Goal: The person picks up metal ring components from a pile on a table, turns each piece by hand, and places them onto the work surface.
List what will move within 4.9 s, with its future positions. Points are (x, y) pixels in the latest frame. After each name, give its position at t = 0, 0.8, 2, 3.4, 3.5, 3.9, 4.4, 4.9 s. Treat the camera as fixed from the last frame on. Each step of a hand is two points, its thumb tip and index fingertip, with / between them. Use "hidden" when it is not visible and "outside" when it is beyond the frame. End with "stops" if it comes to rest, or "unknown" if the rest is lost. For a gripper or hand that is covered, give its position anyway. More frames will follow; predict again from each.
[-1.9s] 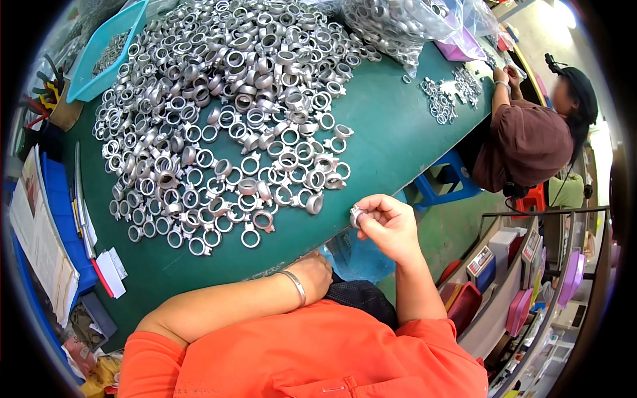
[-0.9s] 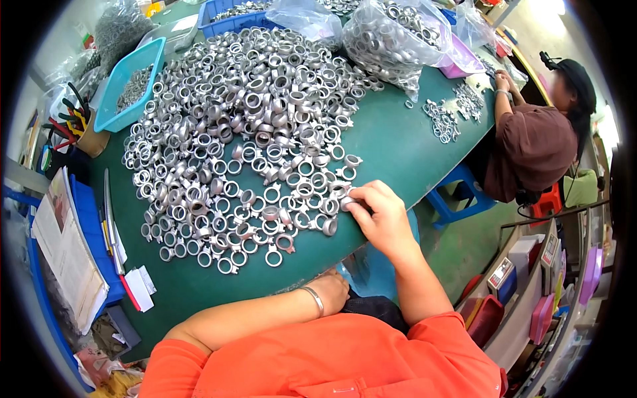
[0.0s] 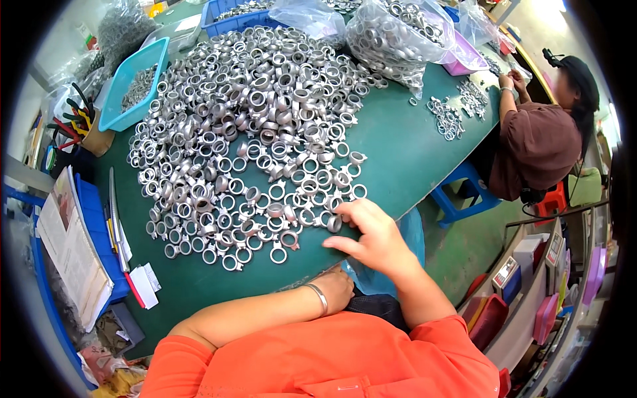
silver metal ring: (334, 223) (365, 232) (357, 225) (366, 227) (367, 227) (364, 228) (387, 230) hidden
left hand: (351, 299)/(344, 285) (350, 301)/(344, 286) (453, 340)/(451, 339) unknown
right hand: (342, 231)/(345, 216) (366, 226)/(361, 220) (360, 221)/(352, 213) (368, 238)/(372, 228) (367, 239)/(373, 229) (364, 239)/(369, 229) (392, 229)/(383, 224) (367, 202)/(368, 195)

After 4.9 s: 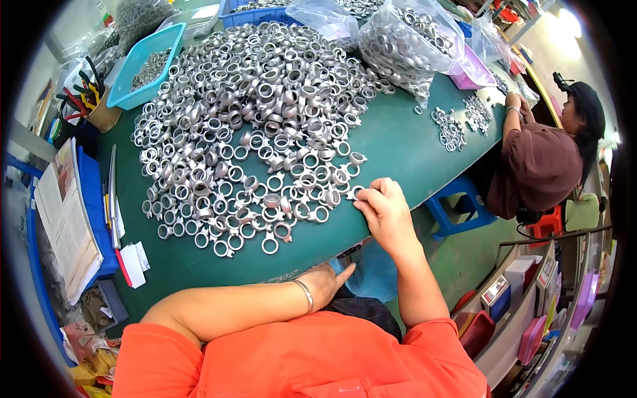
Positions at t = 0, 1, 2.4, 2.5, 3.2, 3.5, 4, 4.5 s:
silver metal ring: hidden hidden (344, 180) (358, 178) (367, 211) stops
silver metal ring: hidden hidden hidden (345, 190) (345, 190) (352, 193) (378, 199) (392, 185)
left hand: (330, 288)/(341, 274) (326, 290)/(325, 276) (324, 295)/(331, 280) (324, 296)/(332, 281) (325, 292)/(329, 278) (327, 291)/(332, 277) (325, 294)/(329, 281) (327, 291)/(332, 275)
right hand: (364, 203)/(365, 196) (362, 223)/(363, 212) (346, 189)/(353, 175) (364, 179)/(372, 165) (379, 206)/(368, 201) (348, 205)/(360, 199) (383, 212)/(391, 185) (397, 183)/(393, 176)

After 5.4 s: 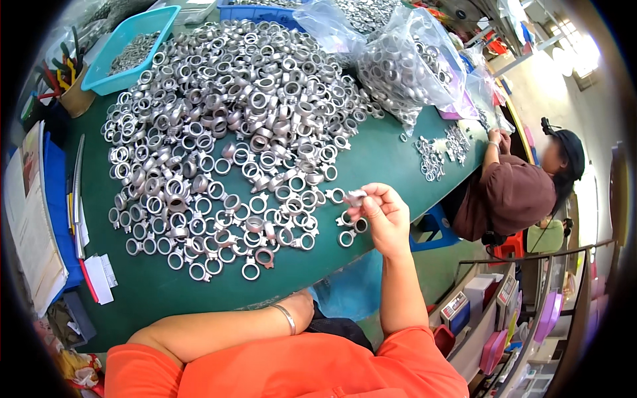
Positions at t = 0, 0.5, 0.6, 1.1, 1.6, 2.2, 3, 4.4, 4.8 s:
silver metal ring: (337, 195) (337, 195) (337, 195) (337, 195) (339, 225) hidden hidden hidden hidden
silver metal ring: hidden hidden hidden (317, 196) (317, 196) (322, 204) (339, 231) (353, 245) (348, 262)
right hand: (364, 199)/(361, 191) (360, 219)/(354, 211) (340, 235)/(342, 223) (341, 214)/(347, 210) (348, 225)/(343, 217) (314, 211)/(322, 202) (343, 228)/(328, 227) (350, 242)/(342, 233) (356, 258)/(344, 254)

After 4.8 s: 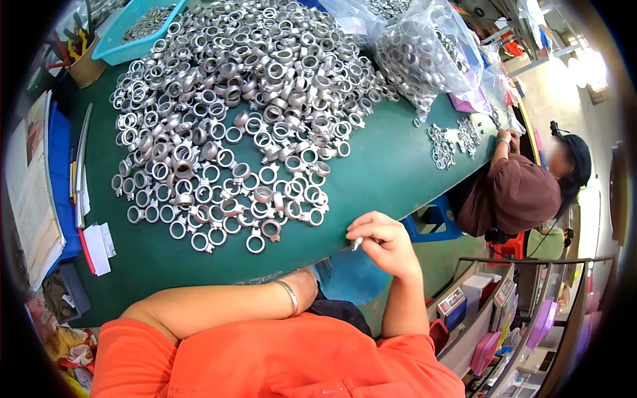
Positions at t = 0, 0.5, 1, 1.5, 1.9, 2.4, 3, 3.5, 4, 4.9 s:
silver metal ring: (316, 216) (318, 220) (330, 233) (330, 233) (330, 233) (330, 233) (330, 233) (330, 233) (346, 256) hidden
silver metal ring: hidden hidden (348, 214) (347, 225) (347, 233) (347, 233) (347, 233) (347, 233) hidden hidden
silver metal ring: hidden hidden hidden hidden (345, 191) (342, 217) (342, 217) (342, 217) hidden hidden
silver metal ring: hidden hidden hidden hidden (322, 198) (322, 198) (346, 199) (374, 201) hidden hidden
right hand: (365, 238)/(353, 234) (318, 230)/(323, 222) (352, 212)/(345, 203) (342, 208)/(337, 204) (353, 187)/(346, 177) (365, 208)/(355, 207) (352, 199)/(351, 189) (376, 204)/(361, 195) (339, 262)/(342, 253) (345, 187)/(338, 180)

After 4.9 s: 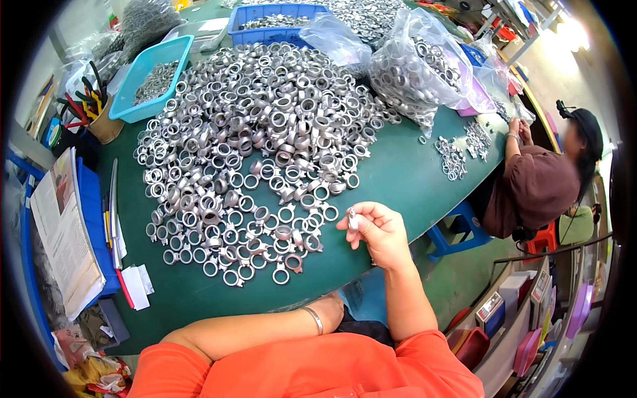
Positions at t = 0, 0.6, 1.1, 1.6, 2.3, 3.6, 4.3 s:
silver metal ring: (330, 213) (330, 212) (351, 229) hidden hidden hidden hidden
silver metal ring: hidden hidden hidden hidden (361, 221) (330, 248) hidden
right hand: (357, 216)/(350, 210) (333, 220)/(336, 214) (357, 238)/(361, 229) (322, 232)/(323, 225) (371, 214)/(359, 205) (336, 252)/(328, 235) (298, 249)/(309, 240)

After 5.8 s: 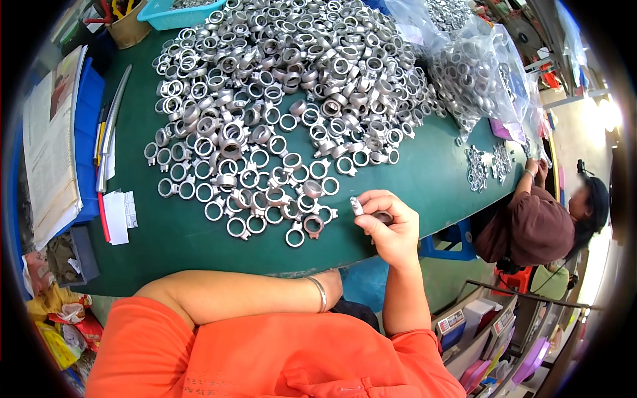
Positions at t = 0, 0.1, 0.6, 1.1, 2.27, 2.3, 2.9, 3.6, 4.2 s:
silver metal ring: hidden hidden hidden (365, 195) (348, 199) (350, 200) (358, 201) (346, 217) (370, 217)
right hand: (358, 218)/(365, 214) (367, 217)/(367, 210) (376, 195)/(374, 196) (363, 207)/(374, 204) (350, 208)/(353, 200) (351, 212)/(355, 205) (347, 208)/(346, 188) (344, 229)/(352, 218) (371, 219)/(364, 206)

